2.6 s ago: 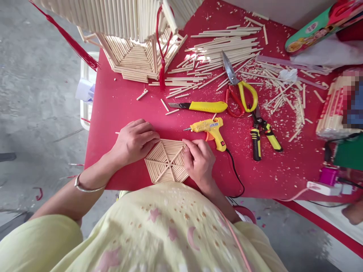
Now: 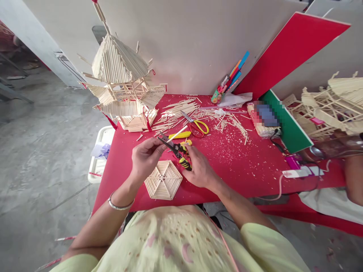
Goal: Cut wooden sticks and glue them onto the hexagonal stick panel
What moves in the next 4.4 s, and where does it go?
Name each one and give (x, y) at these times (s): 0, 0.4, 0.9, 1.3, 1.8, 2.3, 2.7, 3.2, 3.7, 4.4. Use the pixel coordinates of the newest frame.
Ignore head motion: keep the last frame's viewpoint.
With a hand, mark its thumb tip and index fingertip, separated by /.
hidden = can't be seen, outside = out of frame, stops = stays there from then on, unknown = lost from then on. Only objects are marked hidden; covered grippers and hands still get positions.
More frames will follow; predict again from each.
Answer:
black and yellow cutting pliers: (179, 153) (181, 153) (182, 156) (180, 157) (183, 160) (177, 165) (220, 147) (221, 149) stops
red and yellow scissors: (195, 124) (195, 124) (195, 124) (195, 124) (195, 124) (195, 124) (195, 124) (193, 122) (187, 144) (201, 127)
long wooden stick: (172, 138) (173, 140) (176, 142) (173, 143) (155, 145) (142, 147) stops
short wooden stick piece: hidden hidden hidden hidden (153, 143) (162, 139) (161, 144) (164, 137) (169, 134) (164, 134)
left hand: (168, 145)/(167, 145) (168, 148)/(167, 155) (168, 155)/(168, 157) (166, 154)/(164, 159) (156, 148)/(158, 149) (167, 148)/(166, 131) (164, 147)/(163, 145) (167, 139)/(165, 137) (171, 136)/(168, 134) (166, 137)/(164, 137)
right hand: (183, 166)/(181, 145) (186, 168)/(181, 146) (188, 170)/(180, 147) (187, 172)/(178, 150) (192, 187)/(175, 172) (190, 187)/(167, 177) (216, 158)/(227, 145) (196, 129)/(196, 117) (182, 151)/(183, 134) (194, 131)/(198, 125)

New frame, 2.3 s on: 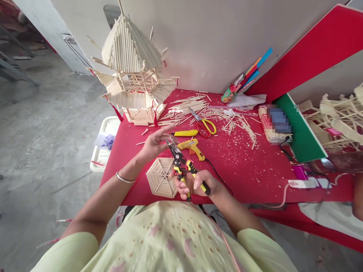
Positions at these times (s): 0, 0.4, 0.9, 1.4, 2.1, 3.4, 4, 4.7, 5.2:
black and yellow cutting pliers: (181, 164) (225, 149) (226, 151) stops
red and yellow scissors: (202, 123) (202, 123) (200, 120) (194, 143) (209, 126) (205, 126) stops
yellow hot glue gun: (190, 146) (190, 146) (190, 146) (190, 146) (190, 146) (175, 140) (171, 141) stops
short wooden stick piece: (168, 136) (167, 142) (171, 134) (177, 132) (171, 131) (158, 147) (157, 148) (153, 154) (153, 154)
left hand: (173, 147)/(173, 128) (170, 145)/(169, 143) (174, 138)/(172, 134) (179, 134)/(176, 131) (174, 135)/(170, 134) (161, 147)/(158, 148) (158, 148)/(156, 150) (153, 154)/(152, 157) (153, 155)/(152, 157)
right hand: (195, 189)/(171, 177) (221, 160)/(233, 148) (203, 128)/(204, 116) (189, 151)/(191, 133) (202, 131)/(206, 125) (179, 156)/(186, 148) (179, 155)/(181, 149) stops

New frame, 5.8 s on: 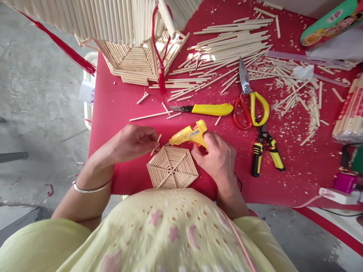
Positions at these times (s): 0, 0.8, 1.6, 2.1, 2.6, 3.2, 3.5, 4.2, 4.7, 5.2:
yellow hot glue gun: (191, 134) (194, 136) (202, 138) (214, 141) (217, 141) (212, 141) (217, 141) (212, 140) (206, 141) (197, 138)
left hand: (157, 146)/(155, 148) (151, 150)/(149, 156) (154, 150)/(149, 155) (153, 149)/(150, 155) stops
right hand: (198, 145)/(200, 138) (201, 146)/(204, 140) (208, 148)/(212, 143) (219, 151)/(223, 147) (222, 151)/(226, 149) (218, 151)/(221, 147) (224, 151)/(227, 148) (217, 149)/(221, 146) (211, 150)/(216, 146) (204, 148)/(205, 140)

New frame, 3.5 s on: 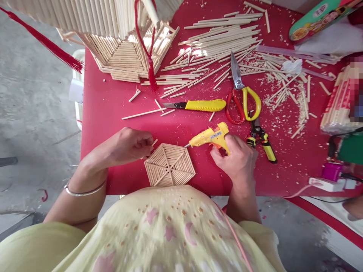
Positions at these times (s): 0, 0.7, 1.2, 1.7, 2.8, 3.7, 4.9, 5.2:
yellow hot glue gun: (211, 136) (205, 135) (200, 137) (192, 134) (201, 128) (244, 73) (237, 105) hidden
long translucent glue stick: (292, 54) (292, 54) (292, 54) (292, 54) (292, 54) (269, 90) (344, 98) (354, 103)
short wooden stick piece: (150, 148) (151, 148) (151, 148) (151, 147) (152, 135) (146, 139) stops
left hand: (148, 148)/(147, 152) (149, 148)/(147, 153) (148, 147)/(147, 154) (149, 146)/(147, 153) (152, 140)/(149, 142) (269, 108)/(248, 102) (255, 155)/(232, 137) (241, 210)/(223, 159)
right hand: (218, 146)/(221, 143) (212, 145)/(215, 142) (206, 146)/(211, 142) (198, 144)/(200, 137) (192, 141)/(206, 134) (278, 96)/(274, 71) unknown

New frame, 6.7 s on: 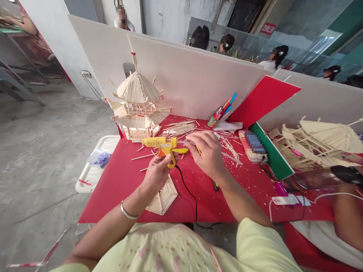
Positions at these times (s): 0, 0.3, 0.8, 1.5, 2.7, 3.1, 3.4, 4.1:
yellow hot glue gun: (162, 144) (166, 150) (188, 154) (172, 165) (174, 166) (180, 167) (182, 167) (186, 167)
long translucent glue stick: (214, 139) (211, 141) (226, 144) (203, 143) (199, 142) (204, 143) (207, 144) (210, 145)
short wooden stick piece: (145, 169) (145, 169) (149, 165) (153, 166) (157, 167) (161, 169) (164, 171) (163, 175)
left hand: (171, 155)/(171, 153) (175, 159)/(176, 156) (154, 166)/(154, 166) (150, 165)/(149, 166) (158, 165)/(157, 166) (158, 167)/(160, 168) (160, 168)/(162, 170) (157, 169)/(162, 173)
right hand: (188, 146)/(186, 142) (176, 170)/(179, 151) (183, 167)/(190, 156) (174, 170)/(177, 166) (178, 171)/(180, 167) (184, 172)/(186, 169) (187, 172)/(188, 169) (188, 173)/(192, 170)

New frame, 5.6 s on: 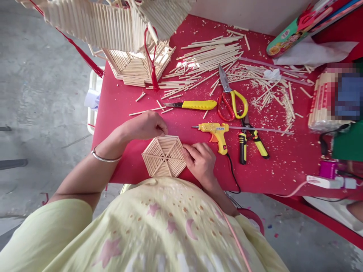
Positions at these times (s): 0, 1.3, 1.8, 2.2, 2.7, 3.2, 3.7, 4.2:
hexagonal stick panel: (165, 157) (165, 158) (163, 160) (163, 161) stops
short wooden stick piece: (168, 137) (168, 137) (166, 140) (164, 140) (160, 141) (160, 141) (162, 142) (164, 141)
left hand: (161, 133)/(166, 138) (165, 134)/(173, 140) (163, 135)/(166, 139) (160, 136)/(164, 142) (159, 136)/(166, 141) (161, 139)/(169, 144) (159, 141)/(167, 142) (159, 142)/(163, 140)
right hand: (185, 150)/(183, 146) (184, 150)/(182, 147) (184, 151)/(181, 149) (177, 149)/(177, 147) (175, 148)/(174, 147) (175, 148)/(174, 147) (178, 150)/(177, 143) (178, 150)/(175, 137)

